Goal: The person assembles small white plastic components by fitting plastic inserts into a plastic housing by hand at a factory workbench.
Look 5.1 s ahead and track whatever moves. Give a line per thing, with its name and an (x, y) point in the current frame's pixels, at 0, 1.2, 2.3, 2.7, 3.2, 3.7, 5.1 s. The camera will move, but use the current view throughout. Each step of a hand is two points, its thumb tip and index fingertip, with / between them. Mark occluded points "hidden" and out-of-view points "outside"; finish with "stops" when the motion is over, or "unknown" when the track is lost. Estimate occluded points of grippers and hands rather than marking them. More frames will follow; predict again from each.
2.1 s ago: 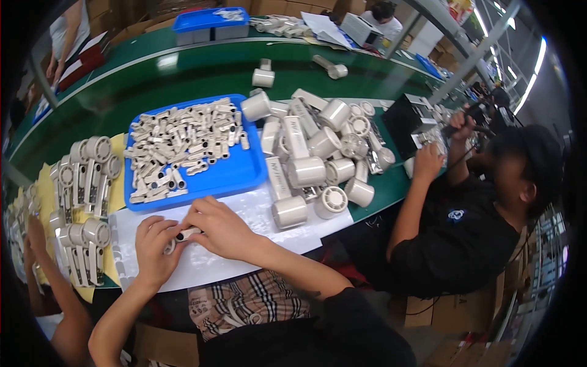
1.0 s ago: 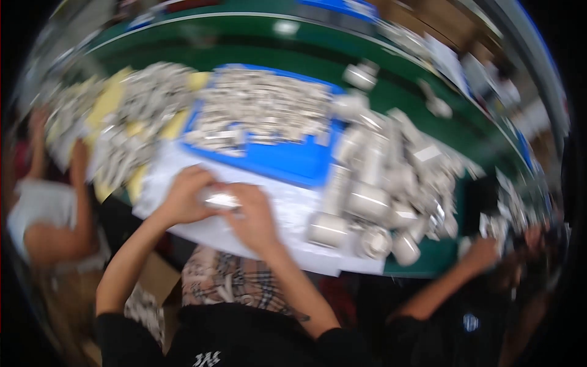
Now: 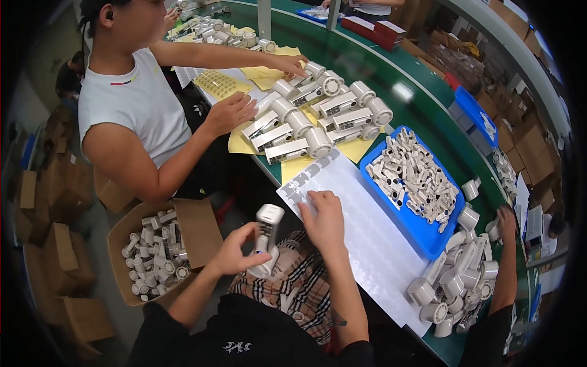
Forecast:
white handheld fan: (265, 240) (312, 223) (395, 228) (394, 227) (394, 228) (395, 228) (393, 248)
gray sticker strip: hidden (347, 182) (406, 227) (405, 227) (404, 227) hidden hidden
left hand: (269, 258)/(267, 232) (322, 221)/(311, 202) (404, 240)/(405, 224) (405, 240)/(405, 224) unknown
right hand: (303, 203)/(309, 193) (353, 184)/(356, 182) (408, 231)/(426, 219) stops

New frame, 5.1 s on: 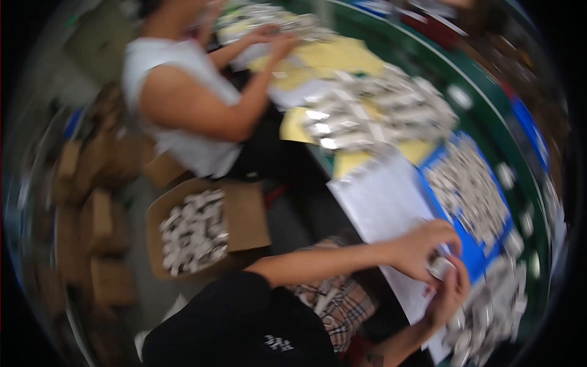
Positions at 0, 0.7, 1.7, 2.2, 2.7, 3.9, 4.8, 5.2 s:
white handheld fan: (440, 266) (337, 137) (370, 66) hidden hidden hidden hidden hidden
white handheld fan: (505, 176) (505, 176) (505, 176) (509, 165) (523, 153) (430, 215) (422, 212) (421, 214)
small white plastic insert: hidden hidden hidden hidden hidden (487, 176) (432, 214) (431, 216)
left hand: (433, 280)/(455, 249) (353, 165)/(355, 148) (370, 60)/(366, 48) (509, 157)/(503, 137) (516, 148)/(522, 139) (427, 219)/(438, 201) (417, 218)/(430, 202) (416, 220)/(427, 207)
right hand: (452, 269)/(452, 256) (363, 278)/(368, 253) (471, 180)/(475, 172) (491, 180)/(494, 178) (482, 183)/(487, 174) (484, 176)/(488, 167) (433, 223)/(437, 211) (431, 226)/(434, 213)

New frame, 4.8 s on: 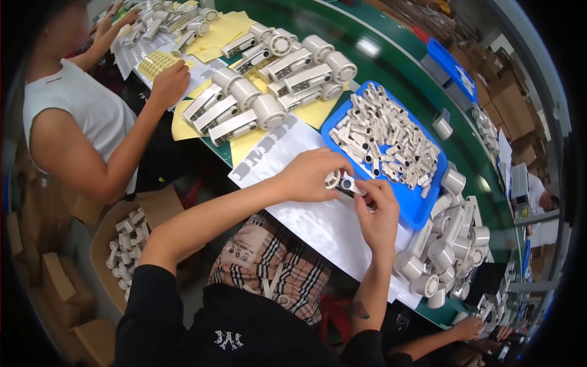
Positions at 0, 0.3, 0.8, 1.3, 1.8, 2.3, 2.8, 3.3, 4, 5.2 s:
white handheld fan: (341, 183) (337, 187) (341, 202) (342, 213) (351, 202) (370, 200) (373, 200) (204, 162) (254, 206) (217, 259)
small white plastic insert: (352, 186) (352, 189) (351, 200) (341, 216) (346, 207) (350, 198) (355, 200) hidden hidden hidden
left hand: (336, 195)/(346, 175) (335, 198)/(344, 181) (337, 210)/(350, 196) (332, 223)/(338, 204) (345, 208)/(351, 185) (347, 207)/(349, 187) (350, 208)/(356, 187) (220, 167)/(218, 133) (243, 197)/(245, 167) (233, 254)/(227, 219)
right hand: (357, 196)/(357, 183) (355, 200)/(354, 186) (362, 208)/(364, 199) (339, 226)/(352, 195) (346, 212)/(358, 188) (349, 210)/(360, 190) (352, 208)/(361, 190) (302, 199)/(306, 183) (256, 177)/(261, 171) (242, 188)/(248, 172)

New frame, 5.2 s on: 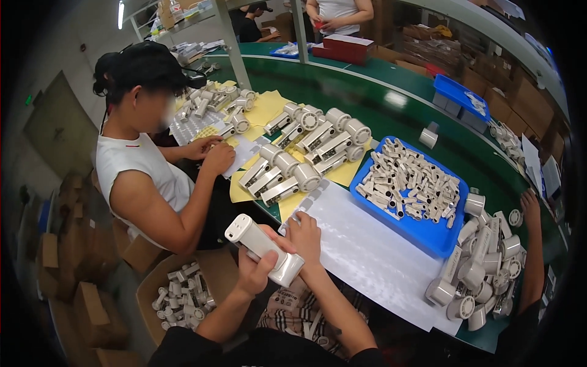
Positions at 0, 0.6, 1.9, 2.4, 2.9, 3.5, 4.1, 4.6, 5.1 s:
white handheld fan: (264, 250) (299, 231) (365, 237) (365, 237) (365, 237) (365, 236) (364, 235) (352, 214) (300, 88)
gray sticker strip: hidden (322, 210) (367, 236) (366, 235) (366, 235) (365, 234) (368, 235) hidden hidden
left hand: (274, 254)/(272, 235) (313, 232)/(312, 209) (374, 248)/(371, 232) (375, 247)/(371, 232) (375, 249)/(371, 232) (376, 247)/(371, 232) (369, 246)/(370, 231) (315, 226)/(325, 222) (312, 105)/(298, 97)
right hand: (286, 231)/(290, 220) (336, 209)/(338, 207) (370, 238)/(392, 206) (368, 237)/(389, 209) (368, 238)/(388, 209) (368, 237)/(387, 209) (375, 236)/(379, 222) (380, 243)/(365, 232) (374, 170)/(364, 161)

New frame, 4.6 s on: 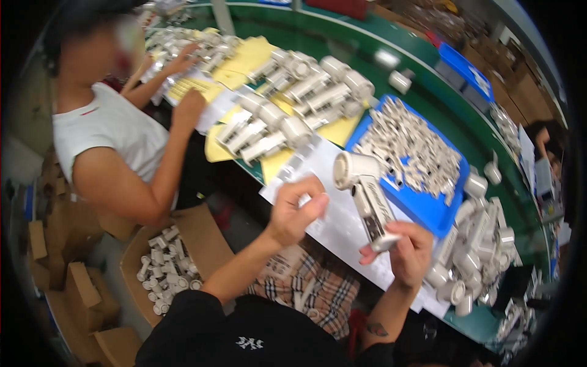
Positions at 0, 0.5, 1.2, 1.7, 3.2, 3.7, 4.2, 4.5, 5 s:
white handheld fan: (367, 197) (305, 27) (262, 57) hidden hidden hidden hidden hidden hidden
white handheld fan: (400, 81) (400, 81) (400, 81) (403, 69) hidden (397, 210) (374, 206) (379, 200) (369, 202)
small white plastic insert: hidden hidden hidden hidden hidden (457, 131) (434, 175) (421, 197) (382, 204)
left hand: (320, 211)/(329, 203) (319, 49)/(300, 39) (262, 38)/(257, 36) (416, 84)/(404, 67) (436, 162)/(450, 162) (407, 182)/(402, 191) (378, 181)/(380, 184) (382, 188)/(385, 173) (365, 210)/(376, 191)
right hand: (398, 239)/(383, 224) (392, 140)/(379, 127) (403, 137)/(407, 133) (421, 145)/(422, 141) (440, 140)/(444, 130) (458, 131)/(459, 120) (433, 178)/(433, 158) (419, 205)/(424, 189) (385, 214)/(386, 201)

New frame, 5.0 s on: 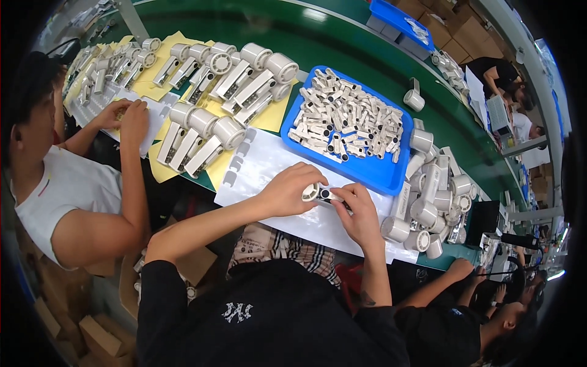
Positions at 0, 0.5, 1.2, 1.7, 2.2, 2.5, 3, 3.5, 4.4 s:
white handheld fan: (319, 194) (320, 188) (320, 193) (321, 193) (319, 189) (317, 187) (318, 184) (319, 179) (327, 204)
small white plastic insert: (331, 195) (329, 189) (321, 197) (320, 199) (322, 190) (326, 189) (331, 184) (328, 181) (323, 208)
left hand: (316, 204)/(323, 185) (318, 197)/(325, 183) (306, 197)/(318, 189) (311, 203)/(315, 183) (317, 200)/(320, 185) (312, 196)/(321, 182) (314, 195)/(323, 177) (319, 188)/(322, 175) (315, 214)/(320, 203)
right hand: (336, 203)/(335, 192) (336, 199)/(335, 188) (325, 206)/(328, 181) (319, 206)/(325, 181) (319, 202)/(332, 191) (320, 200)/(333, 193) (333, 193)/(335, 180) (333, 190)/(334, 179) (327, 215)/(330, 188)

